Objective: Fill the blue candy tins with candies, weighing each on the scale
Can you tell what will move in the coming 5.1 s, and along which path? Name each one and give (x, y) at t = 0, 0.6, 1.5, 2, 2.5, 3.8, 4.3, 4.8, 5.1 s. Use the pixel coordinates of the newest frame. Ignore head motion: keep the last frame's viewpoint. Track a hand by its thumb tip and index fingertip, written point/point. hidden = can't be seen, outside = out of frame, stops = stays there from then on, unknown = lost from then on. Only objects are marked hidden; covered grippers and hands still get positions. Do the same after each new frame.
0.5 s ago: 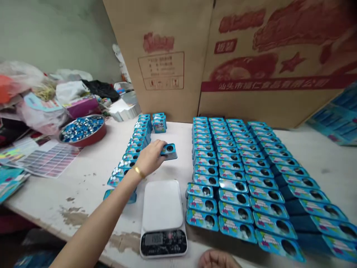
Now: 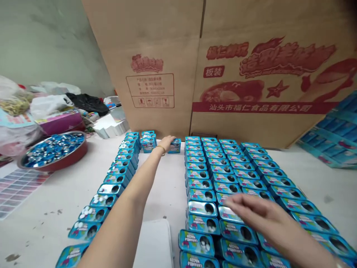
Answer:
blue candy tin: (148, 146) (149, 146) (155, 258) outside stops
left hand: (173, 147)/(176, 139) (147, 145)/(149, 140) (152, 267)/outside outside outside unknown
right hand: (218, 187)/(217, 195) (177, 138)/(177, 139) unknown

